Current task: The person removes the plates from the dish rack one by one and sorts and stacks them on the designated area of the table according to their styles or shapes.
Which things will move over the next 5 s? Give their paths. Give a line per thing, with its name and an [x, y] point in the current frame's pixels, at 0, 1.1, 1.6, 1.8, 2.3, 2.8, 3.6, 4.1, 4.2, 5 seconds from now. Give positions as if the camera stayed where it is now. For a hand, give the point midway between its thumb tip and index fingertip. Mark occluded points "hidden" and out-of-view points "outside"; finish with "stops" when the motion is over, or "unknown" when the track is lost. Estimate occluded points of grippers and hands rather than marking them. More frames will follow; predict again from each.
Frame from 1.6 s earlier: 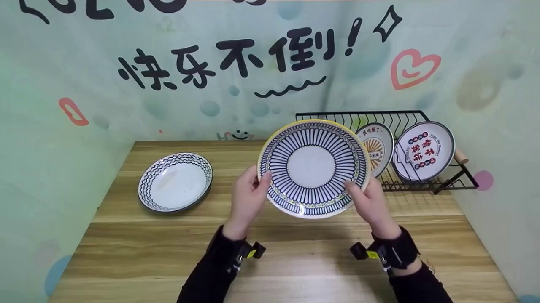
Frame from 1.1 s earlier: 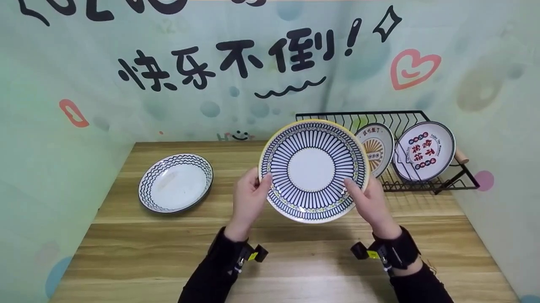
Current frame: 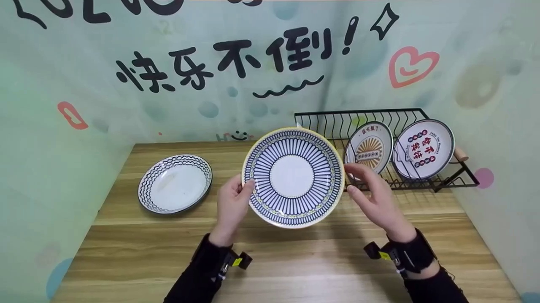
blue striped plate with yellow rim: [293, 178] [267, 182] [253, 181] [247, 181] [232, 177] [216, 175] [193, 173] [183, 175] [180, 176] [174, 181]
left hand: [254, 174] [229, 179] [217, 181] [211, 181] [197, 181] [184, 181] [165, 184] [155, 187] [153, 187] [148, 193]
right hand: [345, 170] [360, 173] [367, 174] [371, 175] [380, 174] [393, 172] [415, 167] [424, 166] [427, 166] [434, 166]

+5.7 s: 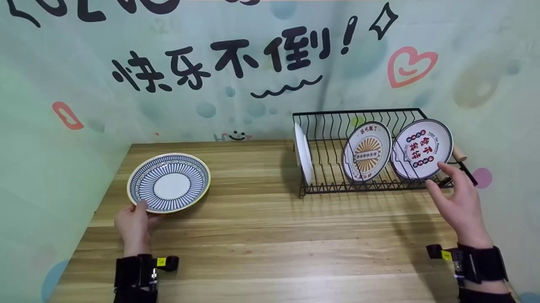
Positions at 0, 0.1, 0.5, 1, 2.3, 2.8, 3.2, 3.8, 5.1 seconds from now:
left hand: [143, 195] [143, 195] [140, 194] [137, 192] [141, 200] [134, 197] [131, 196] [137, 191] [155, 187]
right hand: [433, 166] [432, 166] [431, 164] [432, 162] [440, 152] [444, 151] [447, 148] [453, 145] [455, 140]

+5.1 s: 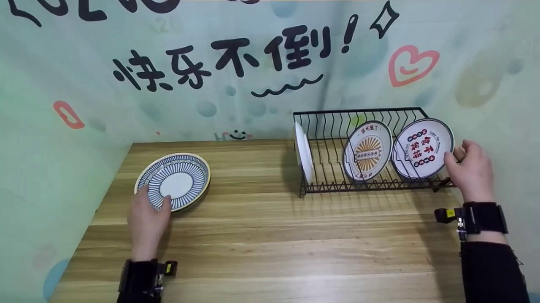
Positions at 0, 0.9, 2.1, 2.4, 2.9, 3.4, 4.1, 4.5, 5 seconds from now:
white plate with red Chinese characters: [424, 148] [424, 148] [423, 148] [423, 148] [422, 148] [423, 148] [433, 143] [439, 141] [448, 140]
left hand: [155, 186] [172, 181] [192, 179] [197, 178] [207, 178] [218, 178] [232, 181] [239, 180] [243, 181]
right hand: [456, 140] [451, 133] [445, 135] [447, 133] [450, 133] [452, 133] [463, 126] [473, 124] [488, 127]

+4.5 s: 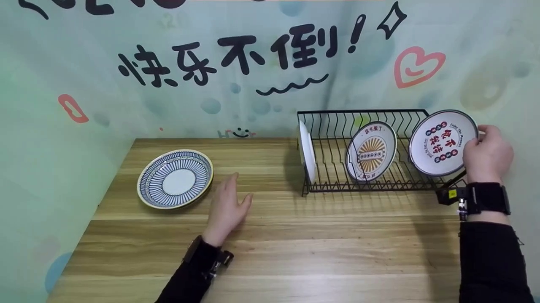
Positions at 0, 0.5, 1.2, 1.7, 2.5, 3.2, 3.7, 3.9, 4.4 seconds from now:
white plate with red Chinese characters: [444, 143] [452, 142] [456, 143] [460, 141] [442, 136] [424, 137] [410, 139] [406, 139] [390, 143]
left hand: [242, 178] [247, 179] [252, 178] [256, 179] unknown
right hand: [478, 127] [493, 130] [498, 139] [505, 141] [487, 136] [469, 136] [451, 139] [445, 139] [429, 140]

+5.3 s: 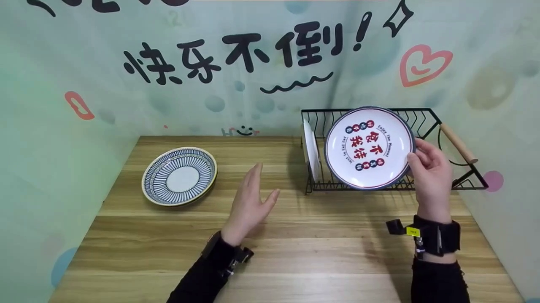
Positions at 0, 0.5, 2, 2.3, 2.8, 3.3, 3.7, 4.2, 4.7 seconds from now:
white plate with red Chinese characters: [370, 149] [357, 153] [320, 174] [316, 178] [312, 182] [310, 184] [310, 185] [309, 186] [297, 179]
right hand: [408, 142] [396, 144] [358, 156] [353, 158] [348, 161] stops

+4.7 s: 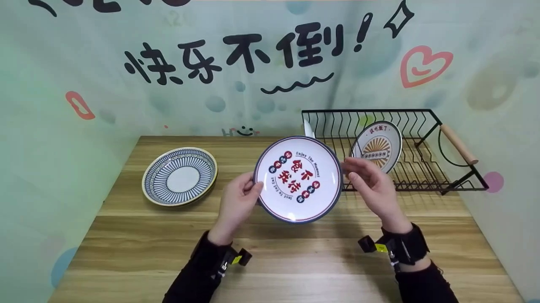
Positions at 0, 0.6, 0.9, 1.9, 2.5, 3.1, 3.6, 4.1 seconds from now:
white plate with red Chinese characters: [298, 179] [283, 170] [275, 166] [262, 162] [262, 168] [262, 173] [261, 177] [260, 179]
left hand: [262, 174] [246, 166] [239, 164] [231, 161] [233, 165] [235, 168] [236, 172] [237, 175]
right hand: [346, 162] [351, 158] [355, 156] [363, 152] [364, 152] [367, 151] [369, 151] [373, 149]

